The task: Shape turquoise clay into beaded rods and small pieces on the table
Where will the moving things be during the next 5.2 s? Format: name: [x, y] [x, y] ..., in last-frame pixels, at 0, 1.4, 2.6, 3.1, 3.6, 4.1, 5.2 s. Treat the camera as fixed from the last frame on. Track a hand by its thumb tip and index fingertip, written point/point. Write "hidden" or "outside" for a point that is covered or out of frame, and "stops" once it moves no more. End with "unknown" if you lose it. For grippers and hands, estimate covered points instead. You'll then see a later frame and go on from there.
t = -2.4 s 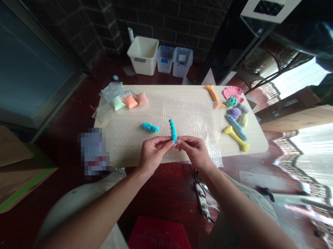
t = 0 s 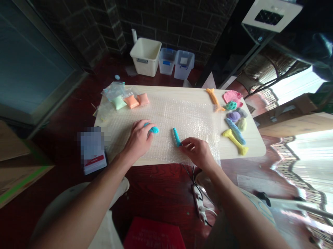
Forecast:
turquoise clay lump: [152, 129] [173, 147] [176, 153] [178, 155] stops
left hand: [151, 133]/[157, 127] [174, 147]/[179, 149] [183, 157]/[183, 153] [185, 160]/[186, 154] [181, 158]/[186, 157] [183, 157]/[184, 152] [183, 161]/[184, 153]
right hand: [181, 148]/[182, 147] [177, 152]/[172, 144] [185, 162]/[185, 151] [187, 161]/[187, 155] [185, 160]/[183, 154] [187, 160]/[186, 152] [185, 161]/[185, 156]

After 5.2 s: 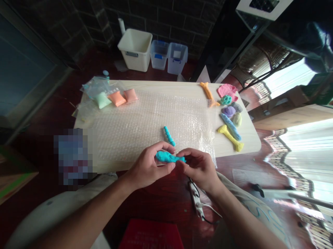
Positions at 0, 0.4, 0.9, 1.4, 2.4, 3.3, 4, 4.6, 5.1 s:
left hand: [175, 164]/[176, 154] [173, 160]/[173, 156] [178, 161]/[178, 156] [173, 160]/[177, 161] [174, 162]/[176, 153] [172, 163]/[175, 159] [172, 161]/[174, 159] [171, 163]/[173, 164] [175, 160]/[176, 156]

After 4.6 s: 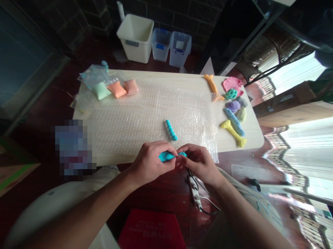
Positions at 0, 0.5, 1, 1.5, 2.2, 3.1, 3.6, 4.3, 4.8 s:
left hand: [174, 157]/[176, 158] [177, 154]/[179, 149] [173, 156]/[178, 156] [175, 155]/[176, 154] [174, 155]/[175, 156] [173, 155]/[176, 158] [176, 156]/[177, 157] [176, 154]/[175, 155] [172, 153]/[173, 157]
right hand: [178, 158]/[176, 155] [179, 158]/[176, 152] [176, 156]/[174, 154] [177, 158]/[177, 154] [176, 157]/[175, 153] [178, 157]/[177, 157] [175, 159]/[179, 156] [179, 160]/[174, 155] [180, 160]/[178, 162]

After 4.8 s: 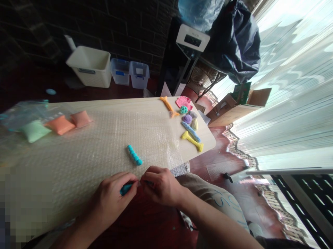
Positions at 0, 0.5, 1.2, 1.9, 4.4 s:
turquoise clay lump: [126, 188] [102, 174] [114, 161] [109, 164] [114, 158]
left hand: [135, 181]/[137, 185] [115, 162]/[117, 158] [123, 156]/[123, 150] [121, 157]/[123, 153] unknown
right hand: [145, 186]/[143, 189] [151, 174]/[144, 175] [138, 168]/[148, 179] [128, 154]/[129, 172] [140, 138]/[138, 160]

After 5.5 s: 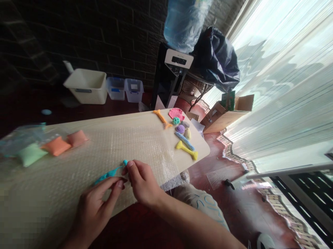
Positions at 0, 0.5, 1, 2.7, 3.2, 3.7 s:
small turquoise clay piece: hidden hidden hidden hidden [108, 182] [122, 178]
left hand: [122, 186]/[125, 184] [121, 177]/[128, 181] [107, 174]/[105, 189] [101, 174]/[87, 199] unknown
right hand: [127, 161]/[122, 178] [126, 166]/[122, 183] [111, 193]/[102, 190] [119, 177]/[113, 180] [108, 190]/[111, 167] [115, 188]/[111, 174]

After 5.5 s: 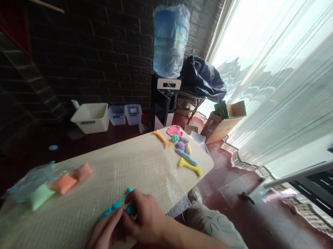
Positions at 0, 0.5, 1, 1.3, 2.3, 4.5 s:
turquoise clay lump: [111, 210] [111, 210] [111, 210] [111, 210] [103, 216] [103, 206]
small turquoise clay piece: [130, 210] [128, 213] [132, 202] [135, 196] [153, 187] [138, 200]
right hand: [123, 219]/[125, 207] [116, 228]/[114, 202] [131, 191]/[140, 209] [135, 184]/[134, 202] [148, 170]/[152, 187] [136, 210]/[130, 199]

